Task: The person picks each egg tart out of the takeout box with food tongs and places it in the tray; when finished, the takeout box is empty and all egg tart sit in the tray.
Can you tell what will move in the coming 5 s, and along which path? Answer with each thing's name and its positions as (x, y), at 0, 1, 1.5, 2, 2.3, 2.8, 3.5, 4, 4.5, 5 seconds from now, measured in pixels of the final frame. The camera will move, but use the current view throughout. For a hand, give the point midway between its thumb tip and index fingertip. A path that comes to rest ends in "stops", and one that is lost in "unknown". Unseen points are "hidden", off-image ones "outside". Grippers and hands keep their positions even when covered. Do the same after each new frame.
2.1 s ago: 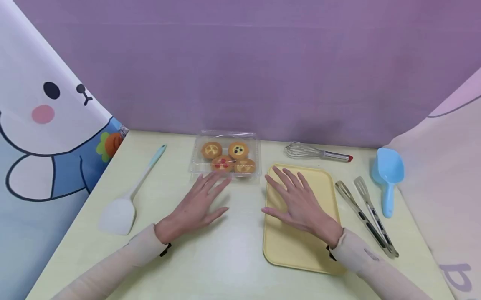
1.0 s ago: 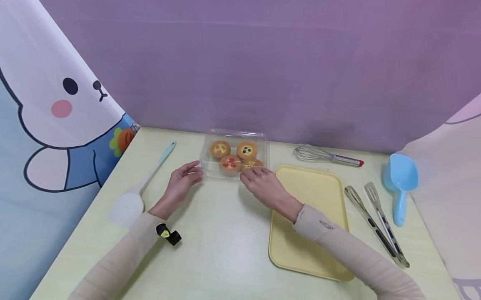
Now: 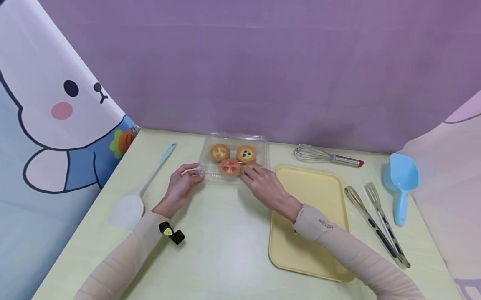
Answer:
clear plastic takeout box: (234, 157) (233, 159) (233, 159) (234, 159) (233, 163) (234, 177) (232, 190) stops
egg tart with red topping: (230, 167) (229, 169) (229, 169) (229, 170) (228, 177) (224, 200) (222, 213) stops
egg tart with yellow topping: (219, 152) (219, 154) (218, 155) (219, 154) (217, 161) (215, 181) (211, 191) stops
egg tart with blueberries: (247, 154) (246, 155) (245, 155) (246, 155) (245, 162) (244, 183) (243, 194) stops
left hand: (200, 170) (198, 174) (192, 153) (201, 153) (199, 159) (195, 177) (190, 189) stops
right hand: (244, 176) (243, 171) (258, 156) (266, 148) (268, 143) (271, 142) (270, 157) (268, 164) (268, 165) (287, 168)

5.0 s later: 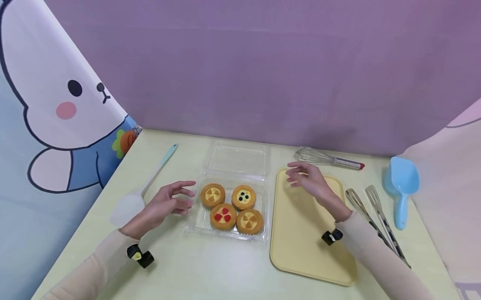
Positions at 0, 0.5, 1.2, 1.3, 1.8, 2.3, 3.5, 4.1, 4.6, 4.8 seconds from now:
metal food tongs: (380, 227) (380, 227) (380, 227) (378, 229) (377, 226) (378, 223) (312, 191) (274, 194) (256, 193) (250, 192)
right hand: (288, 170) (336, 187) (381, 226) (380, 228) (375, 221) (376, 217) (303, 193) (265, 197) (249, 198) (245, 196)

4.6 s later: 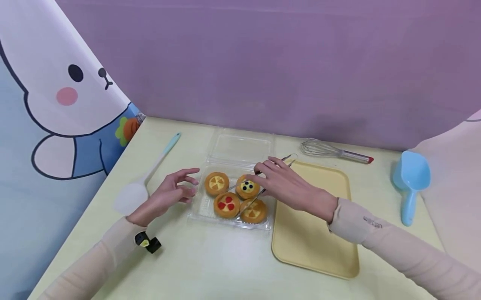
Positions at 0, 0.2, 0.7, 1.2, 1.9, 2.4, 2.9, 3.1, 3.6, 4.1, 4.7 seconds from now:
metal food tongs: (260, 183) (254, 182) (241, 176) (241, 175) (244, 180) (274, 176) (325, 167) (337, 167) (331, 168) (328, 168) (327, 167)
egg tart with red topping: (227, 205) (227, 205) (227, 205) (225, 204) (225, 202) (243, 192) (287, 173) (300, 170) (296, 173) stops
right hand: (253, 188) (249, 186) (239, 173) (237, 175) (243, 177) (268, 179) (315, 168) (326, 168) (322, 169) (319, 169) (317, 169)

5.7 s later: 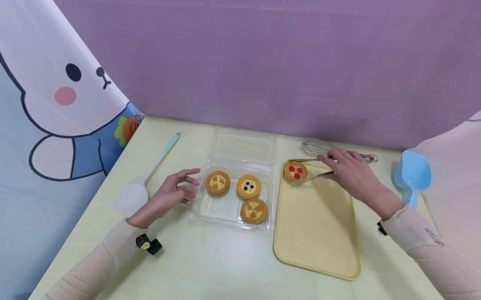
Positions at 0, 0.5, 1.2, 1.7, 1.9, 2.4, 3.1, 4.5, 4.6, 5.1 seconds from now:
metal food tongs: (328, 166) (328, 167) (329, 165) (305, 167) (287, 169) (259, 178) (250, 181) (263, 193) (271, 192) (338, 182)
egg tart with yellow topping: (218, 182) (218, 182) (218, 182) (218, 182) (218, 182) (218, 182) (219, 186) (228, 197) (234, 193) (293, 171)
right hand: (319, 168) (319, 167) (319, 167) (296, 169) (276, 172) (249, 181) (241, 185) (255, 195) (262, 194) (321, 181)

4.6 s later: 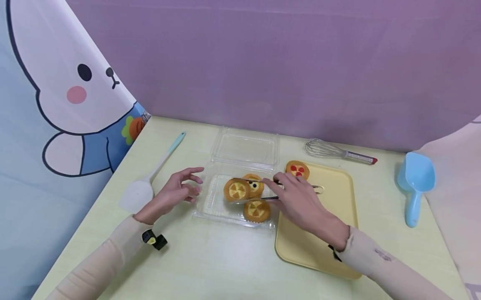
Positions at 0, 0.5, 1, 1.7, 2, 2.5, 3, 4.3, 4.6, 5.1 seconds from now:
metal food tongs: (273, 190) (340, 181) (379, 187) (381, 194) (381, 194) (382, 194) (382, 193) (341, 178) (310, 173) (288, 170)
egg tart with yellow topping: (237, 191) (295, 170) (334, 172) (339, 178) (339, 178) (339, 178) (339, 178) (339, 173) stops
right hand: (264, 192) (323, 180) (364, 187) (369, 193) (368, 193) (369, 193) (368, 193) (327, 179) (298, 175) (282, 174)

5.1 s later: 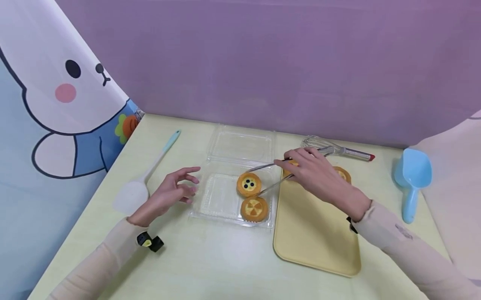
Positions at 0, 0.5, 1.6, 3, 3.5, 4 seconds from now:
metal food tongs: (286, 169) (275, 164) (262, 161) (253, 179) (254, 181) (257, 182)
egg tart with blueberries: (249, 185) (249, 184) (241, 184) (223, 192) stops
right hand: (280, 173) (270, 167) (260, 166) (246, 182) (247, 184) (251, 184)

